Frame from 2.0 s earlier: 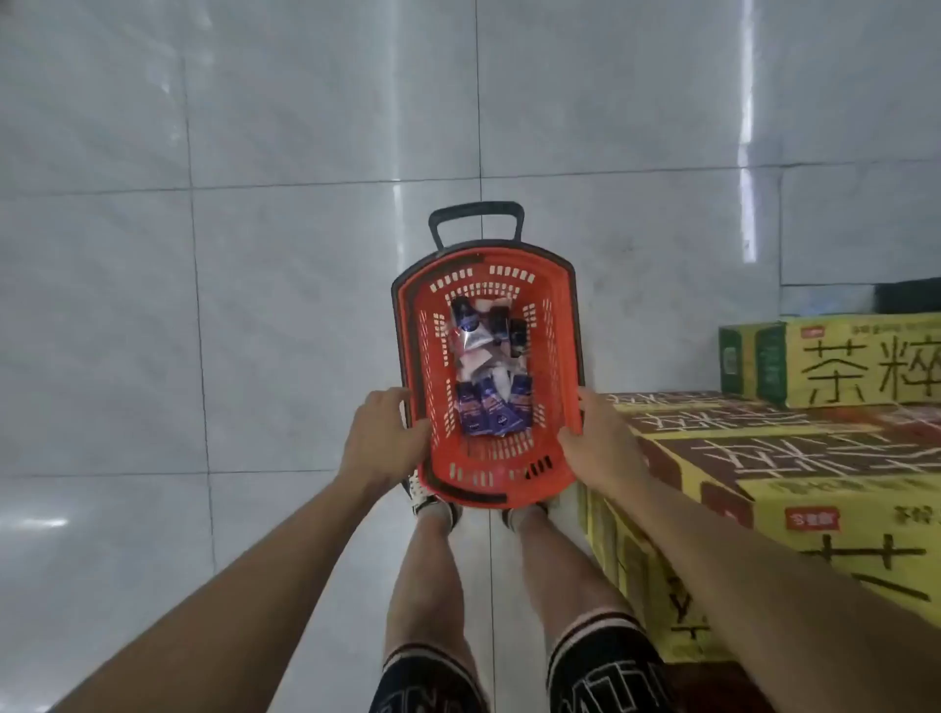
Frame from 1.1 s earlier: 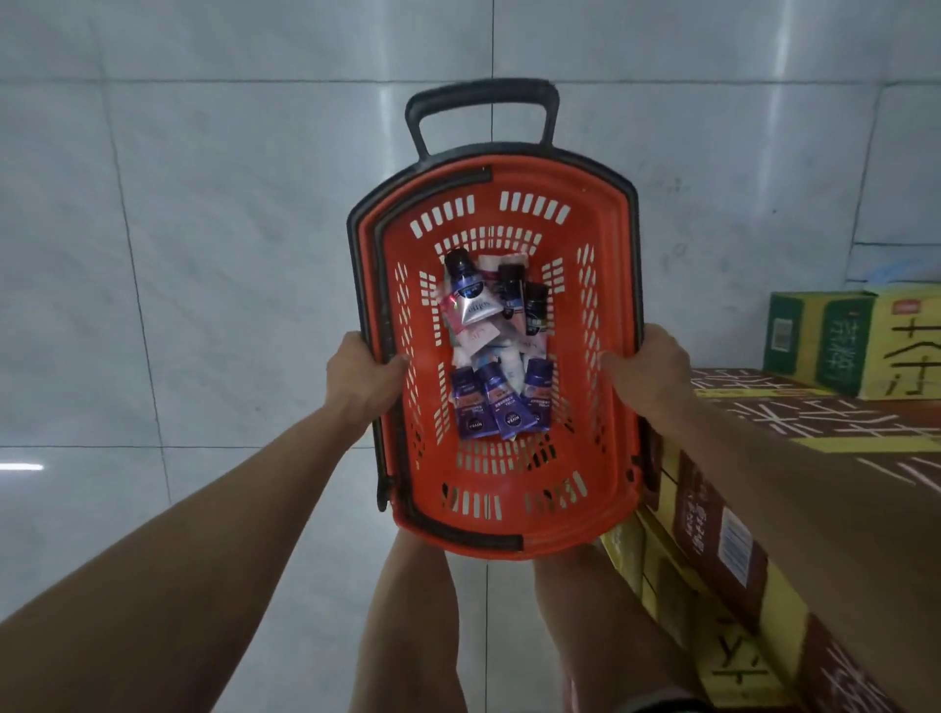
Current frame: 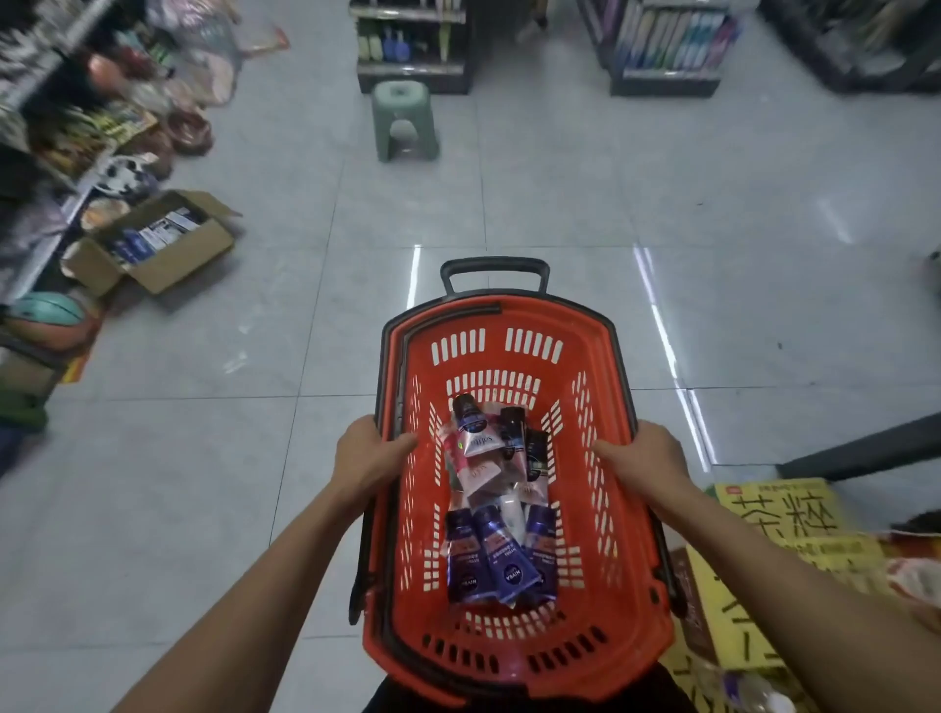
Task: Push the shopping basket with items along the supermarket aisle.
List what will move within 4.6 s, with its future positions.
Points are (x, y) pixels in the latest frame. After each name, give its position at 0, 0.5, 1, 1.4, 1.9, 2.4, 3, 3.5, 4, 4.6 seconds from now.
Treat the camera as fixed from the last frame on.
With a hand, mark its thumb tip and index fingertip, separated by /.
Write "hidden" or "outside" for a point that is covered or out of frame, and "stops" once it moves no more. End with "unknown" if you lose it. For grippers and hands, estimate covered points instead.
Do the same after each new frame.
red shopping basket: (510, 497) (499, 475) (543, 341) (556, 264) (499, 180) (489, 130) (548, 59) (536, 33) outside outside
silver Softto tube with green and blue label: (537, 462) (525, 441) (566, 319) (577, 245) (520, 165) (507, 118) (564, 51) (550, 26) outside outside
blue Nivea Men tube: (466, 556) (454, 529) (514, 382) (534, 297) (476, 200) (465, 145) (531, 70) (518, 42) (483, 2) outside
silver Softto tube with blue label: (473, 426) (466, 407) (511, 299) (525, 231) (479, 155) (471, 112) (531, 46) (521, 23) outside outside
blue Nivea Men tube: (503, 553) (492, 528) (542, 387) (557, 305) (499, 211) (487, 158) (547, 84) (534, 55) (498, 16) outside
left hand: (427, 425)/(404, 427) (416, 404)/(398, 408) (469, 290)/(450, 299) (489, 218)/(469, 229) (446, 138)/(429, 153) (441, 93)/(427, 108) (506, 25)/(492, 38) (497, 3)/(486, 15) outside outside
right hand: (587, 436)/(615, 433) (581, 418)/(607, 421) (605, 296)/(624, 303) (610, 226)/(628, 234) (553, 145)/(569, 156) (537, 104)/(551, 114) (589, 40)/(601, 49) (574, 14)/(584, 26) outside outside

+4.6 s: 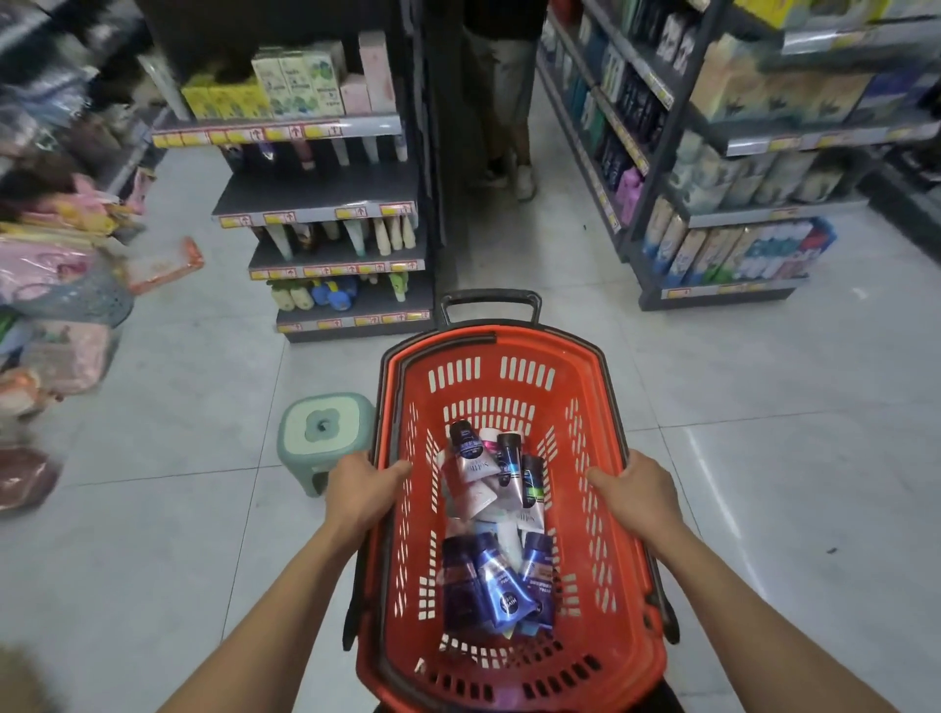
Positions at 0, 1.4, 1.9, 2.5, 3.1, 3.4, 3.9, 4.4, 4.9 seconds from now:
red shopping basket: (504, 522) (486, 263) (483, 220) (475, 192) (423, 208) (394, 217) (359, 209) (342, 223) (341, 298)
silver Softto tube with green and blue label: (532, 490) (497, 229) (494, 188) (485, 157) (419, 173) (384, 183) (343, 174) (313, 192) (315, 274)
blue Nivea Men tube: (460, 584) (452, 290) (461, 239) (479, 204) (431, 224) (405, 233) (375, 214) (354, 225) (347, 305)
silver Softto tube with blue label: (470, 451) (459, 217) (457, 182) (446, 162) (380, 188) (346, 203) (313, 199) (293, 220) (299, 297)
blue Nivea Men tube: (500, 582) (477, 283) (483, 230) (495, 191) (442, 206) (412, 214) (378, 194) (352, 207) (346, 290)
left hand: (413, 455)/(396, 465) (421, 213)/(413, 222) (423, 180)/(416, 189) (418, 172)/(410, 183) (359, 199)/(356, 209) (326, 211)/(325, 227) (299, 204)/(301, 222) (296, 230)/(300, 242) (319, 305)/(317, 311)
right hand: (586, 462)/(602, 468) (535, 213)/(549, 222) (522, 176)/(534, 181) (502, 144)/(512, 148) (432, 157)/(442, 155) (394, 164)/(404, 161) (347, 160)/(354, 157) (319, 181)/(330, 182) (330, 260)/(341, 261)

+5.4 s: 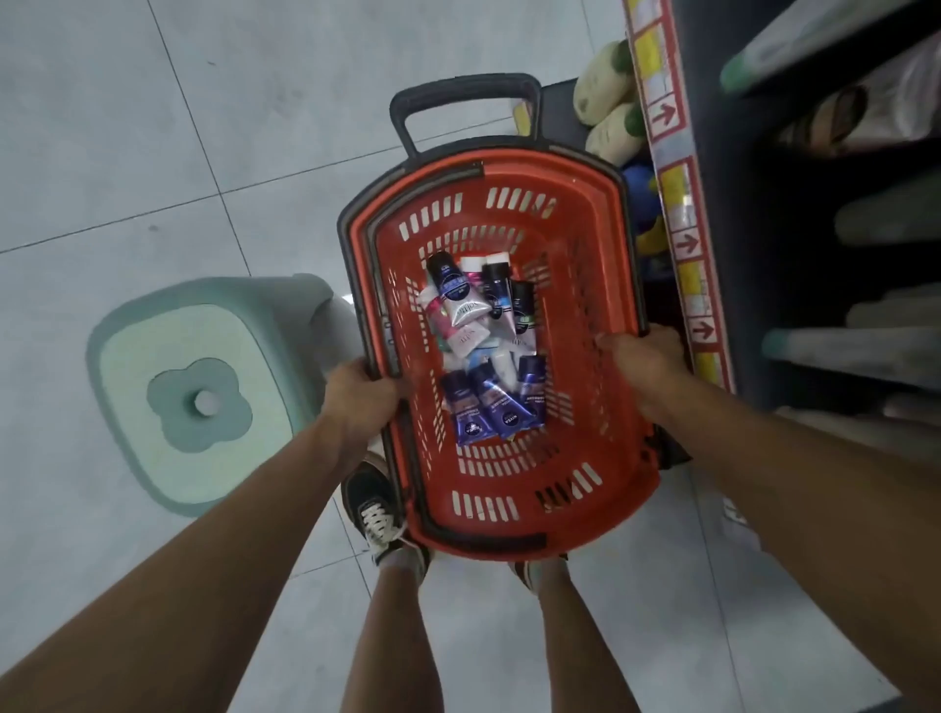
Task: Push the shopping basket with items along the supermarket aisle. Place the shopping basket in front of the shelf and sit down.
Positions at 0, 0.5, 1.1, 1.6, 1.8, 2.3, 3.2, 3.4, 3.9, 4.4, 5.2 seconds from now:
red shopping basket: (500, 350) (511, 308) (521, 317) (512, 327) stops
silver Softto tube with green and blue label: (523, 312) (528, 278) stops
blue Nivea Men tube: (465, 407) (478, 376) stops
silver Softto tube with blue label: (456, 290) (460, 260) stops
blue Nivea Men tube: (500, 400) (512, 367) (511, 367) (505, 357) stops
left hand: (421, 385)/(415, 369) (450, 351)/(440, 336) (441, 345)/(409, 309) unknown
right hand: (596, 336)/(613, 334) (599, 305)/(635, 279) (592, 365)/(603, 358) unknown

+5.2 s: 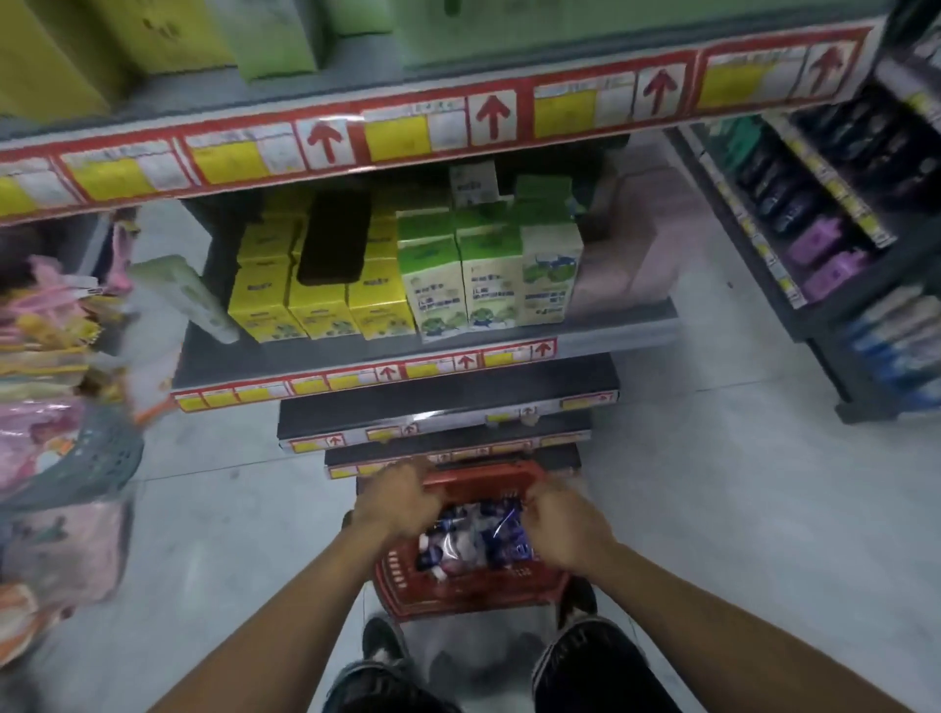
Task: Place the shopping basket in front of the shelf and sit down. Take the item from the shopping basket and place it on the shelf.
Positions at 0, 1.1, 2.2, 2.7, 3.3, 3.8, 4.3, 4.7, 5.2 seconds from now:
silver Softto tube with green and blue label: (451, 527) (451, 527) (451, 527) (451, 527) (461, 510) (459, 513) (452, 519) (438, 532) (421, 546)
blue Nivea Men tube: (511, 551) (511, 551) (511, 551) (503, 562) (505, 568) (509, 554) (495, 523) (474, 521) (463, 516)
left hand: (449, 485)/(441, 485) (444, 541)/(441, 531) (446, 534)/(444, 528) (450, 521)/(450, 510) (452, 520)/(452, 506) (447, 518)/(453, 501) (450, 515)/(451, 517) (438, 519)/(444, 513) (434, 537)/(420, 518)
right hand: (528, 512)/(534, 514) (496, 537)/(500, 534) (487, 533)/(492, 524) (496, 533)/(502, 537) (498, 553)/(503, 554) (503, 535)/(505, 535) (487, 529)/(487, 524) (468, 542)/(464, 529) (460, 542)/(460, 516)

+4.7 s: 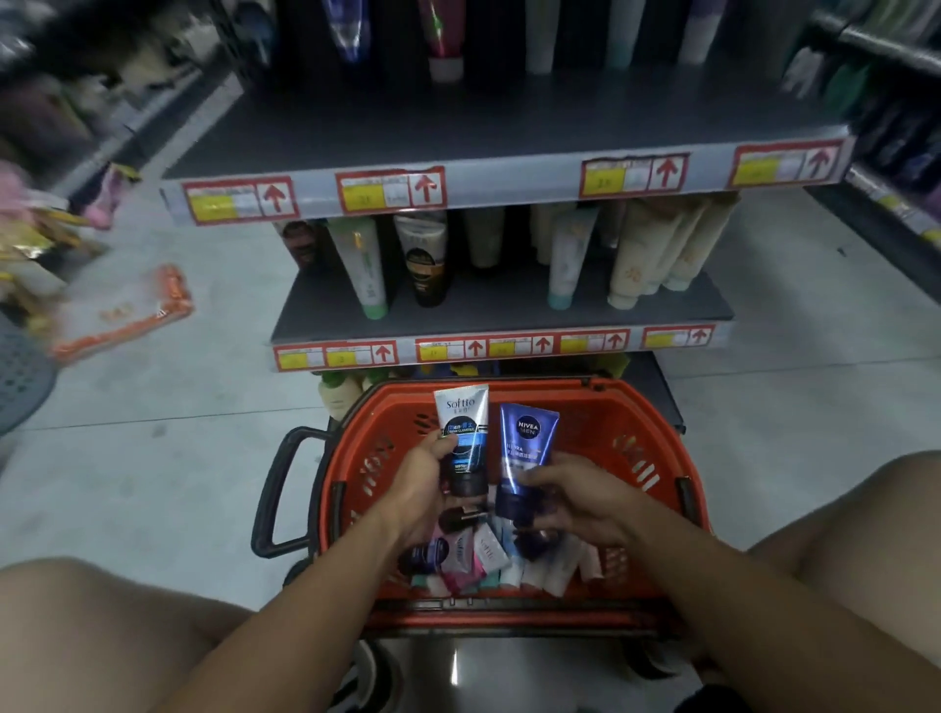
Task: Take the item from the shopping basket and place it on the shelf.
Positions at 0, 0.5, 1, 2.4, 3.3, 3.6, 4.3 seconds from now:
silver Softto tube with green and blue label: (463, 434) (433, 387) (374, 239) (263, 57) (246, 18) (244, 20) (240, 12)
blue Nivea Men tube: (525, 459) (520, 399) (477, 247) (343, 39) (335, 12) stops
left hand: (458, 443)/(471, 437) (456, 429)/(429, 391) (412, 295)/(363, 244) (313, 121)/(260, 87) (292, 74)/(257, 64) (288, 74)/(257, 77) (280, 83)/(245, 84)
right hand: (516, 487)/(506, 469) (511, 444)/(513, 396) (477, 317)/(484, 262) (342, 128)/(371, 88) (334, 94)/(362, 75) (334, 91)/(365, 75) (340, 106)/(374, 82)

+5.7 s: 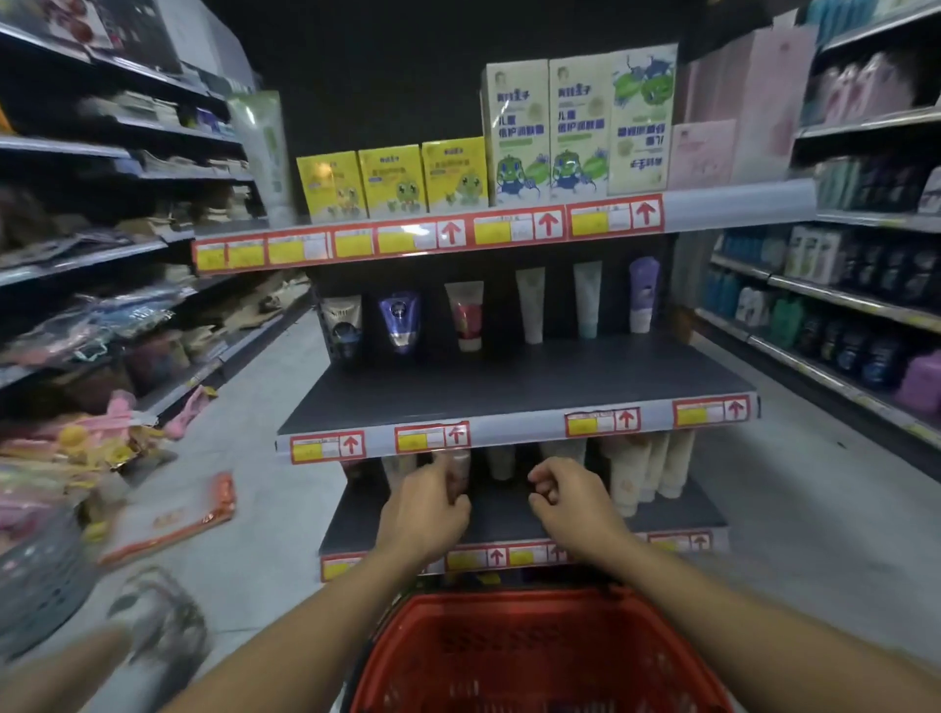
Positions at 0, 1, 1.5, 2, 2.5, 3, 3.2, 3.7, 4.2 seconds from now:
silver Softto tube with blue label: hidden outside outside outside (483, 687) (476, 638) (476, 611) (465, 536) (420, 461)
blue Nivea Men tube: hidden outside outside outside (582, 708) (564, 648) (563, 618) (546, 522) (510, 458)
left hand: (465, 493)/(465, 478) (486, 696)/(490, 690) outside outside outside/(467, 707) (488, 700)/(460, 650) (495, 664)/(460, 616) (492, 579)/(450, 527) (454, 500)/(402, 458)
right hand: (531, 496)/(528, 479) outside unknown

